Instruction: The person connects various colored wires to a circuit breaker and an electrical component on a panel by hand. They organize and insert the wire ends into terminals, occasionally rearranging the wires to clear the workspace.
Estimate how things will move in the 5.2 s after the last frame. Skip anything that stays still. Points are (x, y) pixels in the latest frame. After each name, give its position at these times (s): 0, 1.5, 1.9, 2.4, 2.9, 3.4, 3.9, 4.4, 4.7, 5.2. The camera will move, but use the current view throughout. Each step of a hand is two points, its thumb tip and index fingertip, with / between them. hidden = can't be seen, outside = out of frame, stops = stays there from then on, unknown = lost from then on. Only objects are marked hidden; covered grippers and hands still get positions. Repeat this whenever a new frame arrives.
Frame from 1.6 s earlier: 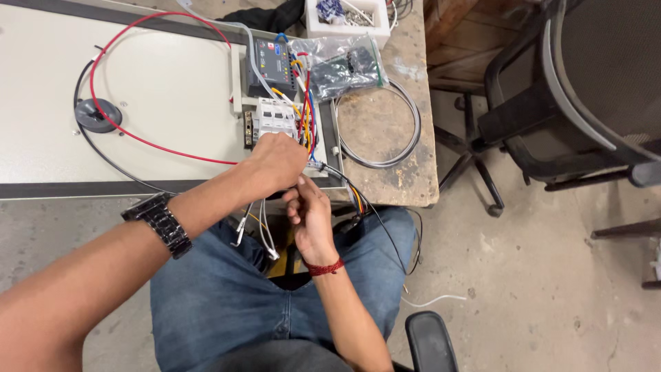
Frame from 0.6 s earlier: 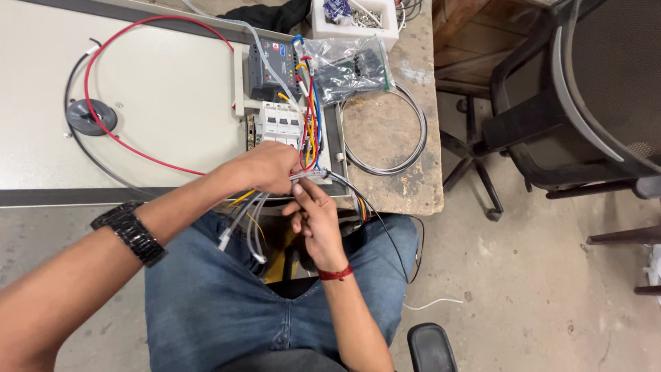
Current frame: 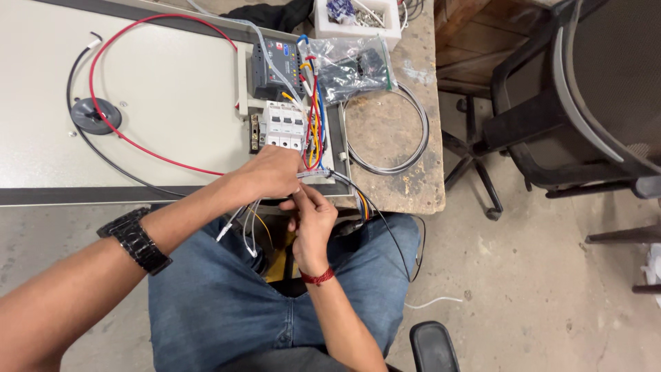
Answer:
translucent spiral cable wrap: (264, 54) (387, 285) (358, 270) (282, 290) (296, 292) (300, 295) (321, 294) (315, 281) (302, 280) (305, 279)
left hand: (294, 183)/(292, 176) (298, 175)/(287, 179) (283, 176)/(293, 170) (284, 197)/(288, 175) (280, 184)/(290, 175) (284, 186)/(289, 177) (285, 185)/(291, 178) (284, 183)/(296, 162) stops
right hand: (297, 188)/(292, 181) outside (393, 360)/(395, 360) (279, 203)/(295, 191) (296, 187)/(311, 202) (298, 192)/(307, 220) (313, 180)/(310, 193) (317, 161)/(322, 152) (313, 156)/(309, 140) (303, 144)/(306, 132)

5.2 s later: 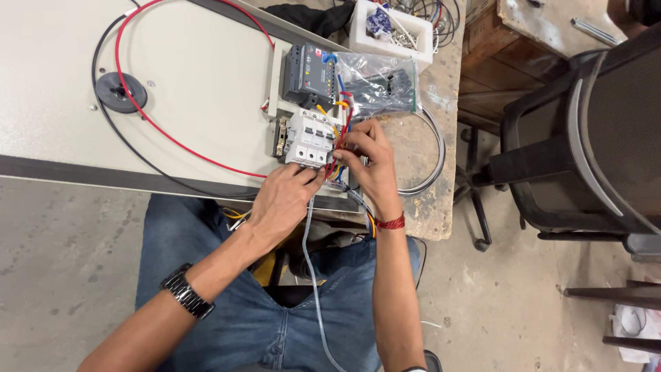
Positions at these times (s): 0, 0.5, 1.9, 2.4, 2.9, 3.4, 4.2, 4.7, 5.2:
translucent spiral cable wrap: (315, 289) (313, 296) (336, 287) (343, 287) (311, 284) (299, 283) (325, 285) (352, 274) (110, 191)
bundle of colored wires: (325, 180) (322, 185) (321, 183) (315, 181) (316, 181) (317, 179) (317, 178) (318, 180) (311, 198)
left hand: (306, 194)/(321, 171) (306, 198)/(316, 176) (304, 185)/(317, 169) (297, 180)/(296, 164) (305, 183)/(301, 163) (300, 184)/(306, 154) (289, 190)/(305, 178) (295, 186)/(298, 175) (304, 187)/(320, 176)
right hand: (332, 155)/(338, 144) (346, 163)/(352, 157) (327, 195)/(328, 182) (312, 186)/(313, 169) (310, 183)/(316, 172) (313, 185)/(315, 175) (317, 173)/(326, 175) (352, 248)/(328, 255) (294, 118)/(303, 103)

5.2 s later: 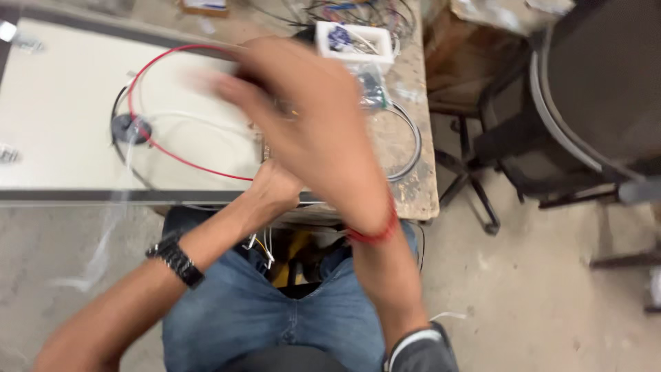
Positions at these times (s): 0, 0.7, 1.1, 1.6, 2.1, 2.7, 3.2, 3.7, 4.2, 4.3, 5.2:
translucent spiral cable wrap: (130, 155) (233, 168) (217, 191) (364, 282) (329, 270) (326, 242) (327, 243) (322, 241) (331, 246) stops
bundle of colored wires: (302, 191) (304, 179) (306, 179) (306, 177) (306, 182) (306, 173) (306, 174) (306, 177) stops
left hand: (295, 182)/(307, 171) (294, 182)/(290, 181) (288, 184)/(290, 179) (288, 183)/(299, 176) (290, 188)/(296, 185) (289, 182)/(294, 177) (289, 185)/(294, 178) stops
right hand: (250, 97)/(256, 86) (300, 185)/(293, 182) (311, 210)/(309, 222) (367, 305)/(373, 295) (313, 194)/(312, 186) (311, 180)/(309, 172) (315, 177)/(308, 168) (312, 180)/(308, 172) (371, 99)/(370, 94) (361, 86)/(356, 83) (360, 90)/(366, 86)

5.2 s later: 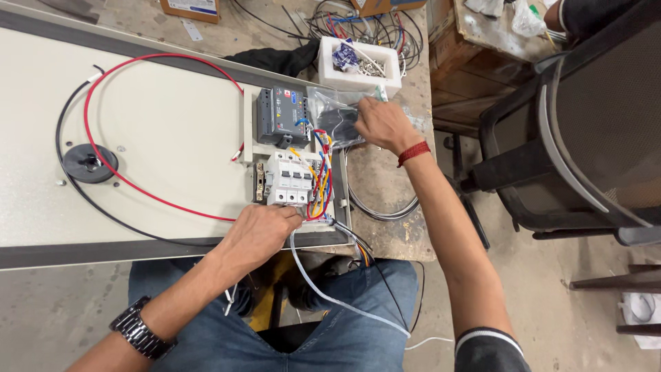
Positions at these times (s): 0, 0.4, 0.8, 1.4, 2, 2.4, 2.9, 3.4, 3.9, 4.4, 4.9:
black cable tie: hidden hidden (316, 216) hidden hidden hidden hidden (310, 215) (308, 205) (304, 203) (302, 202)
left hand: (285, 224)/(292, 224) (285, 222)/(290, 223) (291, 222)/(292, 223) (284, 227)/(290, 226) (284, 230)/(293, 225) (286, 226)/(293, 223) (285, 220)/(293, 220) (286, 220)/(292, 218) (287, 218)/(291, 219) (292, 216)/(299, 210) (284, 217)/(289, 207)
right hand: (361, 115)/(369, 110) (429, 122)/(421, 120) (333, 218)/(330, 210) (403, 205)/(394, 228) (317, 229)/(328, 218) (320, 227)/(331, 217) (363, 213)/(362, 200) (327, 214)/(326, 206) (317, 206)/(316, 200) (310, 197)/(317, 195) (315, 203)/(311, 202)

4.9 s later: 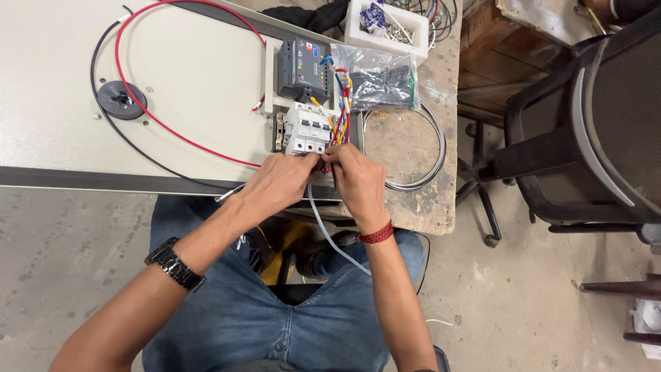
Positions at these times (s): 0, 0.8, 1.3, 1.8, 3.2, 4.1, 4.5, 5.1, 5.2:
translucent spiral cable wrap: (348, 257) (347, 253) (345, 254) (363, 271) (341, 253) (333, 252) (341, 255) (336, 252) (335, 250)
black cable tie: (321, 158) (317, 167) (315, 168) (315, 181) (321, 198) (320, 191) (314, 193) (326, 182) (326, 179)
left hand: (302, 173)/(307, 164) (312, 174)/(319, 166) (309, 171)/(318, 165) (315, 175)/(316, 166) (313, 178)/(326, 163) (309, 177)/(325, 165) (318, 170)/(323, 168) (318, 173)/(325, 167) (315, 176)/(326, 165)
right hand: (335, 158)/(331, 156) (328, 170)/(327, 168) (323, 170)/(326, 167) (313, 185)/(317, 183) (339, 186)/(332, 178) (325, 206)/(328, 196) (320, 212)/(317, 192) (334, 186)/(338, 184) (333, 183)/(336, 181)

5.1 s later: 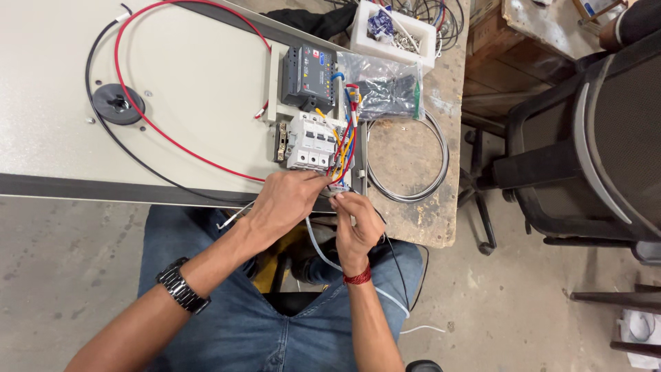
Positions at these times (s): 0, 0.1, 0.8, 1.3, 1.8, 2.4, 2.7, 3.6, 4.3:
black cable tie: (329, 195) (329, 192) (328, 191) (329, 188) (330, 186) (328, 180) (333, 196) stops
left hand: (321, 186)/(328, 180) (318, 189)/(330, 177) (321, 188)/(323, 187) (323, 194)/(330, 177) (321, 184)/(323, 181) (318, 184)/(319, 182) (315, 190)/(317, 186) (314, 188)/(315, 188) (320, 182)/(321, 179)
right hand: (337, 199)/(341, 198) (336, 196)/(339, 194) (329, 192)/(333, 185) (338, 187)/(338, 181) (342, 188)/(343, 186) (335, 181)/(341, 179) (362, 198)/(362, 197) (339, 194)/(346, 186) (339, 189)/(349, 182)

